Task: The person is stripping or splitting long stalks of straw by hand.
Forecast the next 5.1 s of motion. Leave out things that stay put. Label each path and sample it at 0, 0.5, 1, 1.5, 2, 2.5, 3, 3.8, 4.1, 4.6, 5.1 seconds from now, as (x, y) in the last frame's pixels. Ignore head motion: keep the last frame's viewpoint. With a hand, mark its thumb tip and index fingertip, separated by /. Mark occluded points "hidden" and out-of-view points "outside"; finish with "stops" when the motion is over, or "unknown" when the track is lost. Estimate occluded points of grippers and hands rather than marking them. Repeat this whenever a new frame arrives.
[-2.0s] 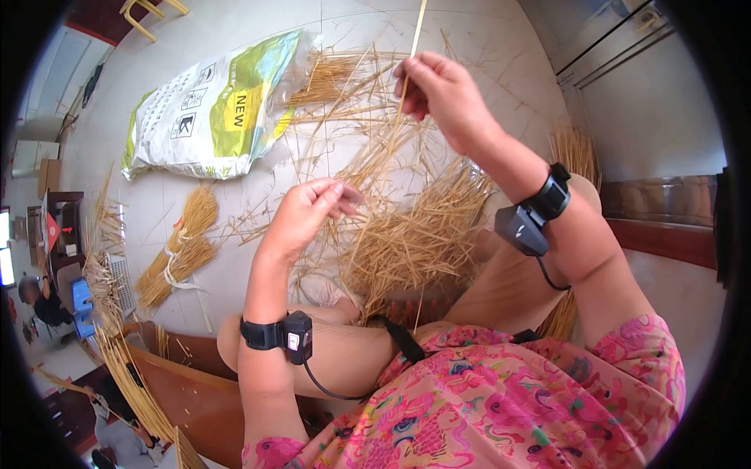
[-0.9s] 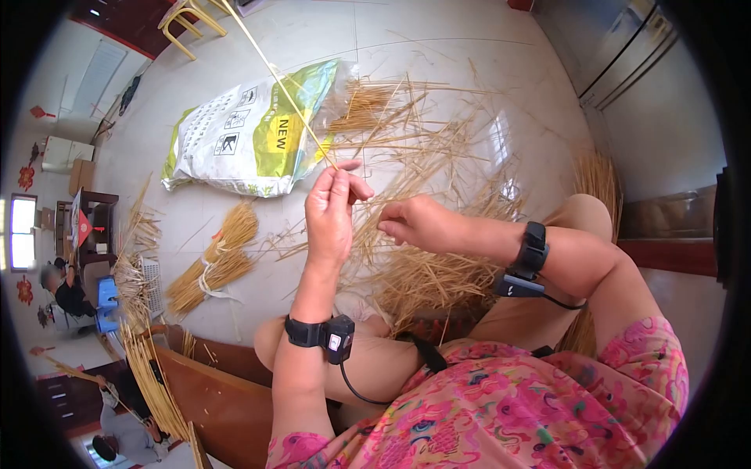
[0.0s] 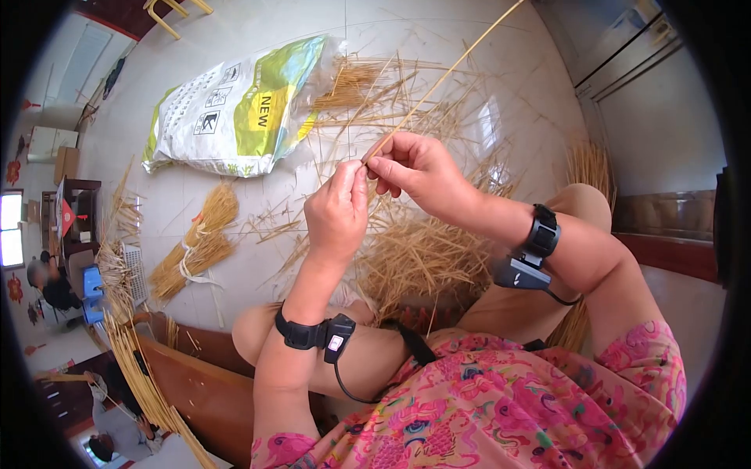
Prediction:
long straw stalk: (437, 86) (434, 95) (435, 96) (408, 89) (415, 85) (436, 89) (408, 87) (414, 83) (415, 83) (420, 84) (389, 80)
left hand: (362, 174)/(360, 168) (368, 178)/(367, 173) (370, 178)/(370, 178) (353, 176)/(358, 181) (355, 179)/(357, 179) (355, 179)/(354, 175) (345, 176)/(348, 173) (354, 180)/(356, 172) (359, 180)/(358, 171) (361, 181)/(362, 174) (353, 178)/(358, 173)
right hand: (372, 162)/(370, 167) (377, 168)/(377, 171) (378, 170)/(374, 171) (409, 97)/(402, 97) (425, 79)/(413, 84) (404, 123)/(401, 136) (389, 138)/(389, 139) (404, 106)/(397, 113) (404, 105)/(399, 112) (407, 107)/(404, 114) (385, 138)/(382, 140)

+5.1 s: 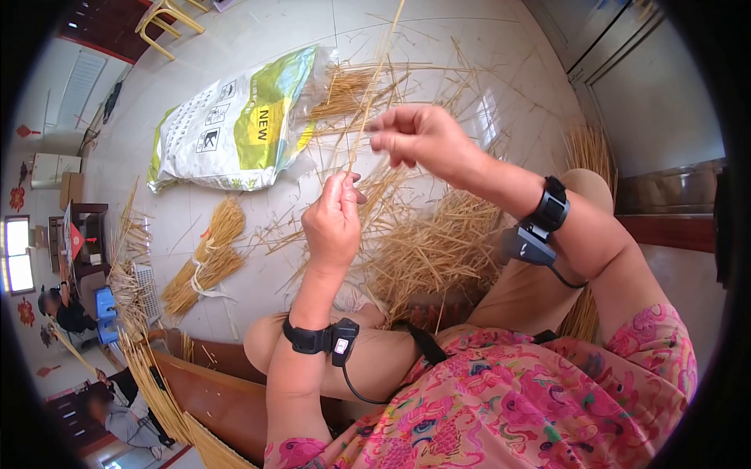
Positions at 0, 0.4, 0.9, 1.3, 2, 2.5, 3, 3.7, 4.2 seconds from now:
long straw stalk: (373, 84) (396, 84) (395, 86) (405, 93) (381, 86) (401, 85) (414, 88) (415, 86) (383, 88)
right hand: (373, 141)/(372, 143) (388, 116)/(382, 119) (386, 117)/(383, 122) (388, 120)/(388, 130) (401, 221)/(409, 213) (371, 147)/(373, 157) (378, 143)/(375, 155) (379, 143)/(373, 150) (379, 207)/(393, 203)

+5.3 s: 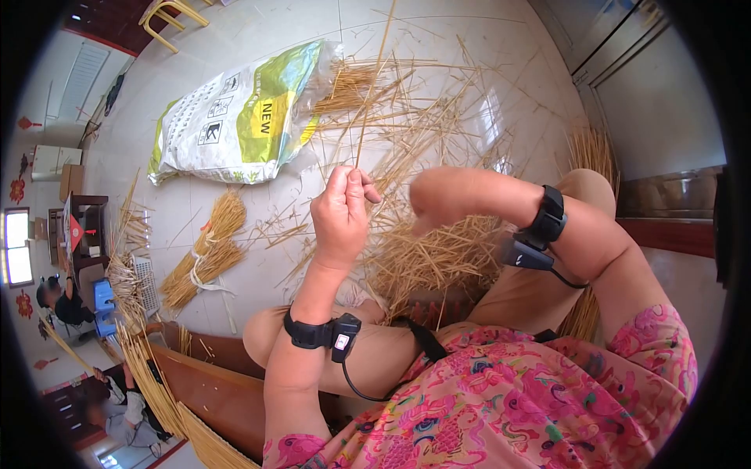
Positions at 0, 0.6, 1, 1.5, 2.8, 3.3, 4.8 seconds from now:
long straw stalk: (373, 82) (399, 83) (417, 82) (418, 83) (426, 84) (400, 84) (416, 83)
left hand: (357, 172)/(364, 182) (365, 172)/(365, 171) (364, 174)/(361, 168) (366, 176)/(362, 170) (362, 176)/(363, 170) (354, 172)/(356, 174) (364, 176)/(364, 176)
right hand: (421, 234)/(438, 218) (374, 155)/(375, 166) (379, 152)/(374, 162) (380, 150)/(377, 160) (381, 150)/(377, 164) (382, 193)/(393, 189) (383, 143)/(375, 148)

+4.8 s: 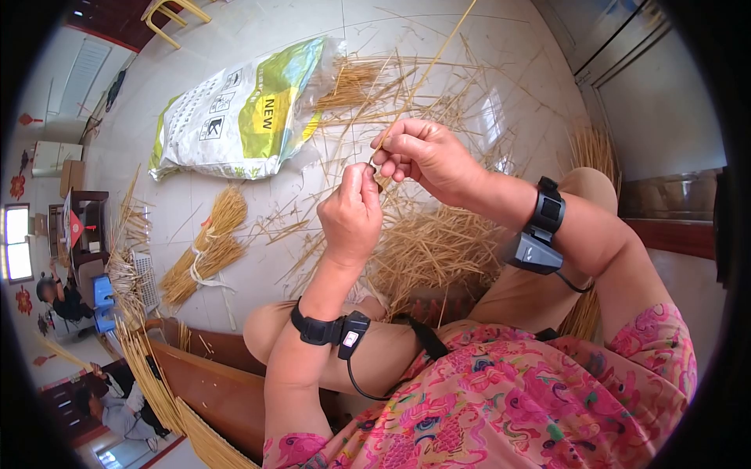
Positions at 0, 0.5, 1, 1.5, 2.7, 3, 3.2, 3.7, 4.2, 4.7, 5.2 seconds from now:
long straw stalk: (422, 80) (449, 86) (375, 77) (423, 5) (428, 50) (435, 53) (434, 54) (441, 61) (413, 67) (410, 64) (421, 67)
left hand: (369, 171)/(369, 171) (376, 176)/(375, 174) (361, 168)/(370, 178) (372, 166)/(383, 177) (353, 174)/(355, 166) (355, 176)/(357, 170) (360, 177)/(359, 178) (368, 176)/(372, 179) (352, 172)/(353, 171) (355, 172)/(354, 170) (363, 175)/(362, 172)
right hand: (389, 139)/(381, 144) (381, 170)/(384, 177) (396, 182)/(403, 173) (380, 160)/(382, 164) (435, 46)/(441, 31) (463, 16)/(453, 25) (457, 25)/(450, 36) (453, 44)/(456, 56) (397, 131)/(404, 127) (416, 73)/(410, 73) (424, 76)/(423, 79)

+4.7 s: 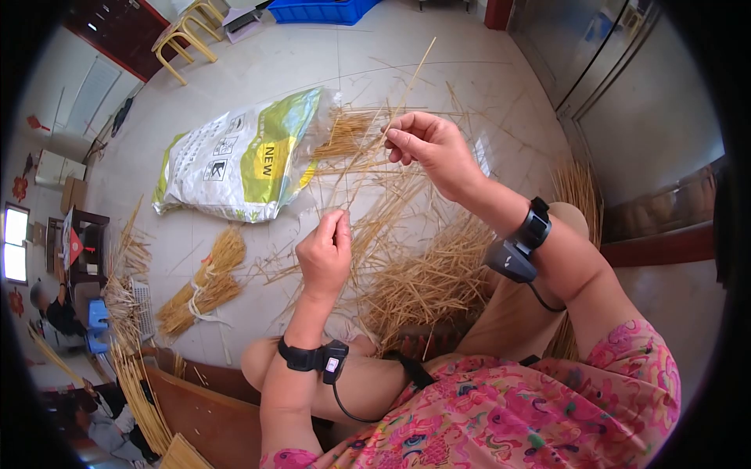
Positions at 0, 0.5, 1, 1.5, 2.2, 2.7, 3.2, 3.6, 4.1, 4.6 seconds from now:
long straw stalk: (388, 125) (397, 128) (397, 128) (402, 133) (396, 118) (395, 122) (391, 123) (389, 152) (367, 201) (370, 210)
left hand: (343, 219)/(343, 217) (350, 221)/(349, 219) (345, 220)/(343, 215) (345, 222)/(346, 218) (348, 220)/(350, 218) (351, 220)/(354, 218) (358, 222)/(360, 222) (357, 221)/(359, 223) (355, 223)/(356, 223) (363, 223)/(364, 222)
right hand: (392, 134)/(387, 134) (398, 137)/(397, 139) (397, 135)/(396, 141) (401, 139)/(401, 144) (400, 270)/(417, 266) (376, 174)/(370, 178) (380, 163)/(376, 174) (383, 175)/(387, 176) (369, 222)/(377, 214) (378, 196)/(381, 195)

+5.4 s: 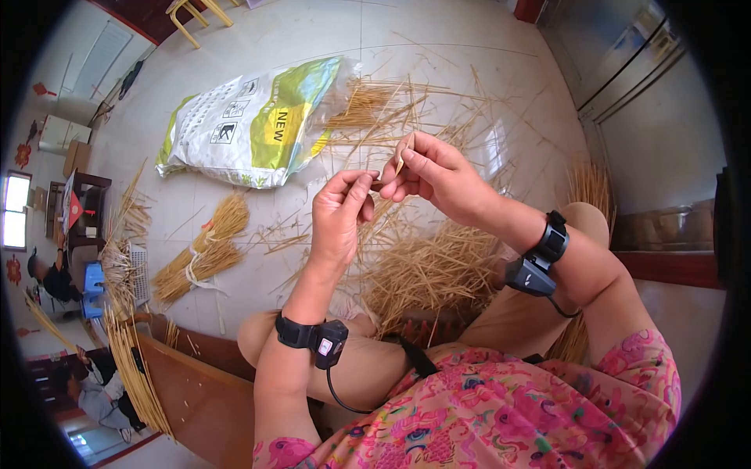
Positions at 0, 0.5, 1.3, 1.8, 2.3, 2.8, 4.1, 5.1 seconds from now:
long straw stalk: (378, 179) (313, 85) (284, 123) (398, 154) (392, 152) (377, 170) (389, 166) (260, 211)
left hand: (366, 177)/(374, 176) (358, 154)/(356, 162) (348, 136)/(354, 138) (323, 150)/(328, 154) (375, 165)/(378, 162) (359, 164)/(358, 169) (380, 179)/(381, 173) (152, 159)/(164, 147)
right hand: (408, 148)/(398, 162) (392, 152)/(389, 166) (416, 117)/(411, 133) (427, 109)/(425, 125) (426, 115)/(418, 130) (400, 150)/(397, 167) (405, 170)/(401, 163) (367, 249)/(354, 207)

